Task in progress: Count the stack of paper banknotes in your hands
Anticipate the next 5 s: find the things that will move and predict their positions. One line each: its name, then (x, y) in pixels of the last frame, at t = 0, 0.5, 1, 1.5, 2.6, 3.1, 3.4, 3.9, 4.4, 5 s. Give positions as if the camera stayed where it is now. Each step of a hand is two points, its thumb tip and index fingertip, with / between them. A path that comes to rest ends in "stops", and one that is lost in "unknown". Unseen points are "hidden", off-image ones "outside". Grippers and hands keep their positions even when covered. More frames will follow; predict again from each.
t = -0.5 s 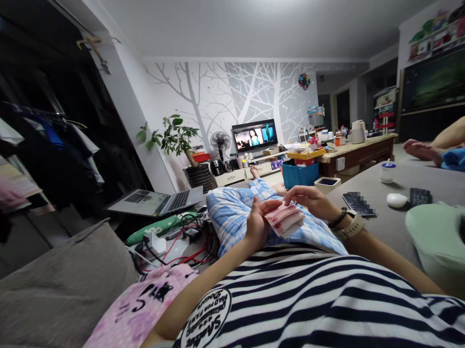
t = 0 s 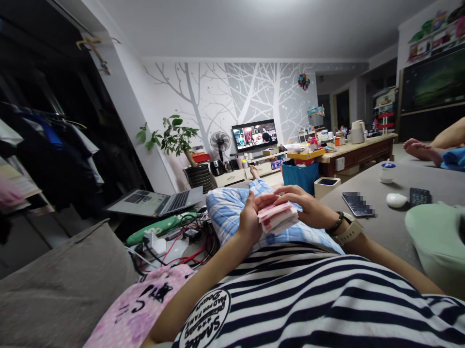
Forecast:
stack of paper banknotes: (278, 217) (275, 219) (283, 215) (289, 194) (280, 197) (280, 197) (282, 204) (274, 201) stops
left hand: (252, 190)/(273, 197) (253, 189)/(271, 194) (267, 193)/(280, 188) (254, 192)/(261, 183) (276, 204)/(280, 201) (283, 207)/(285, 204) (280, 203)/(284, 203) (268, 199)/(274, 199) stops
right hand: (285, 210)/(273, 205) (278, 215)/(268, 211) (279, 220)/(274, 213) (283, 202)/(275, 194) (280, 200)/(277, 198) (279, 201)/(278, 188) (285, 192)/(279, 187) (284, 196)/(288, 191) (283, 195)/(293, 205) (284, 194)/(292, 202)

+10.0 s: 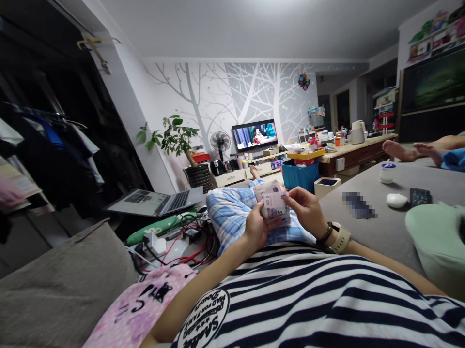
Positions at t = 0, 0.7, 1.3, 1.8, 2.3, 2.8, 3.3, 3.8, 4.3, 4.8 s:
left hand: (262, 202)/(272, 198) (265, 204)/(275, 201) (265, 205)/(275, 200) (268, 203)/(277, 195) (269, 201)/(279, 195) (268, 201)/(278, 194) (270, 202)/(278, 194) (270, 203)/(278, 196) (273, 204)/(277, 195) (267, 202)/(277, 195)

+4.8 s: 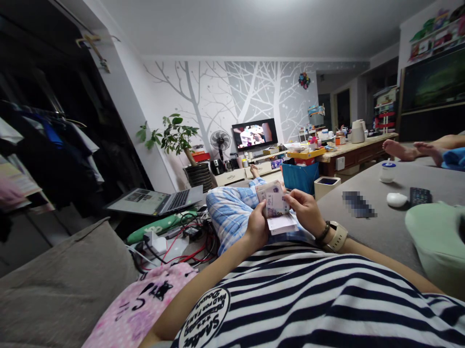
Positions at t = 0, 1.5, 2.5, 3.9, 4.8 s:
right hand: (283, 196)/(290, 207) (282, 201)/(282, 214) (283, 194)/(290, 206) stops

